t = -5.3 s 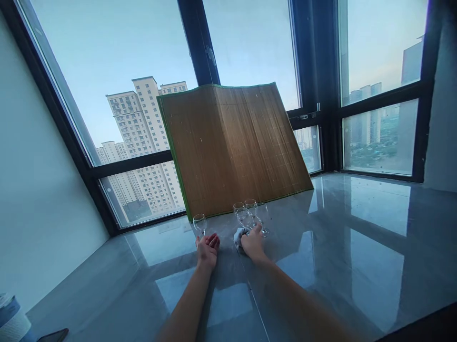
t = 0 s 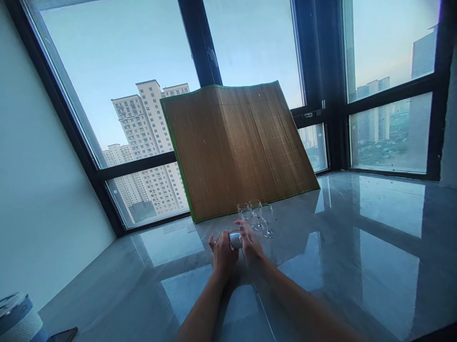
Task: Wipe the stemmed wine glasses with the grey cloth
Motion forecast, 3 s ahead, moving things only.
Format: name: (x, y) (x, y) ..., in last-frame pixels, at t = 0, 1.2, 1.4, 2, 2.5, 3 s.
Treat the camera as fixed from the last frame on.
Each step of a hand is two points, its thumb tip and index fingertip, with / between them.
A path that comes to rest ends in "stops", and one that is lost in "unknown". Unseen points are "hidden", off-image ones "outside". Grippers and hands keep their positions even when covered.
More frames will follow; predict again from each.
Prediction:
stemmed wine glass: (228, 241) (215, 233) (221, 233) (218, 235) (218, 232) (225, 236)
left hand: (232, 242)/(233, 237) (221, 237)/(219, 236) (226, 236)/(222, 236) (231, 235)/(230, 235) (224, 232)/(227, 232) (229, 238)/(237, 234)

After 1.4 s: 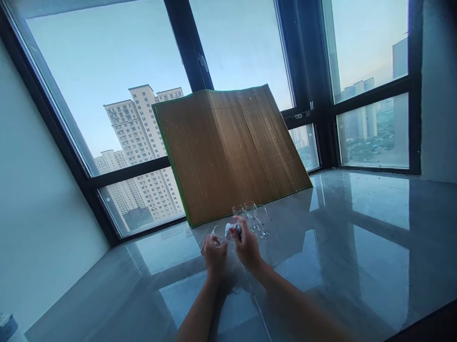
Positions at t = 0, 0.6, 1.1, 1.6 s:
left hand: (223, 240)/(218, 240) (226, 238)/(227, 239) (220, 236)/(224, 236) (225, 242)/(233, 237)

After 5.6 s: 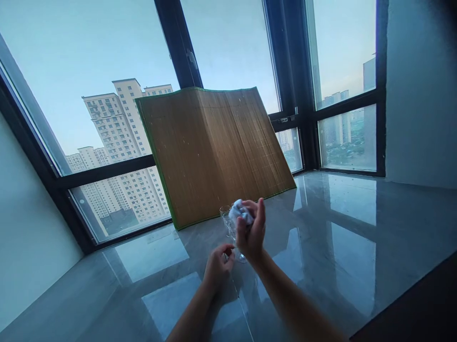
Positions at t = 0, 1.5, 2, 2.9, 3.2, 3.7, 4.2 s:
grey cloth: (239, 213) (270, 221) (267, 222) stops
left hand: (234, 253)/(236, 249) (236, 254)/(238, 257) (238, 256)/(238, 253) (240, 261)/(241, 250) stops
right hand: (240, 219)/(260, 198) (275, 216)/(277, 212) (272, 217)/(270, 216) (271, 216)/(268, 217) stops

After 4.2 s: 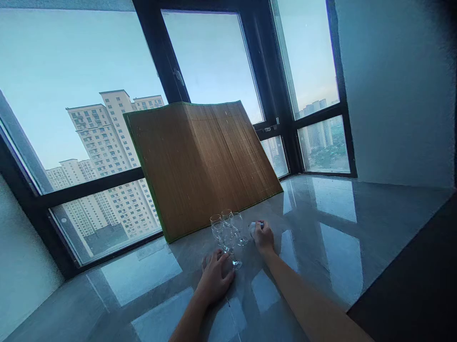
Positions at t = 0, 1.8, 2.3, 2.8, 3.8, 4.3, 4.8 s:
stemmed wine glass: (229, 242) (229, 240) (220, 241) (184, 251) (181, 254) stops
left hand: (231, 273)/(231, 254) (240, 253)/(237, 245) (225, 262)/(228, 246) (194, 272)/(197, 257) (193, 277)/(193, 260) (187, 268)/(186, 264) (183, 277)/(187, 267)

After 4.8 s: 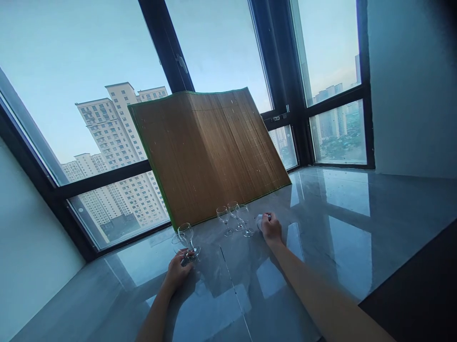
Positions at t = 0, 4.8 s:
grey cloth: (261, 222) (242, 239)
right hand: (266, 214)/(263, 214) (236, 230)/(235, 231)

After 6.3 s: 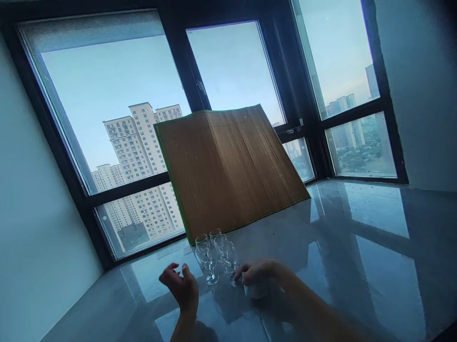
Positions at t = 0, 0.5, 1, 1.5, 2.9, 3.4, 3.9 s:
grey cloth: (256, 289) hidden hidden hidden hidden (243, 247) (237, 239)
left hand: (184, 263)/(181, 267) (211, 268)/(209, 269) (231, 271)/(223, 267) (233, 271)/(223, 266) (239, 268)/(236, 262) (238, 271)/(237, 267) unknown

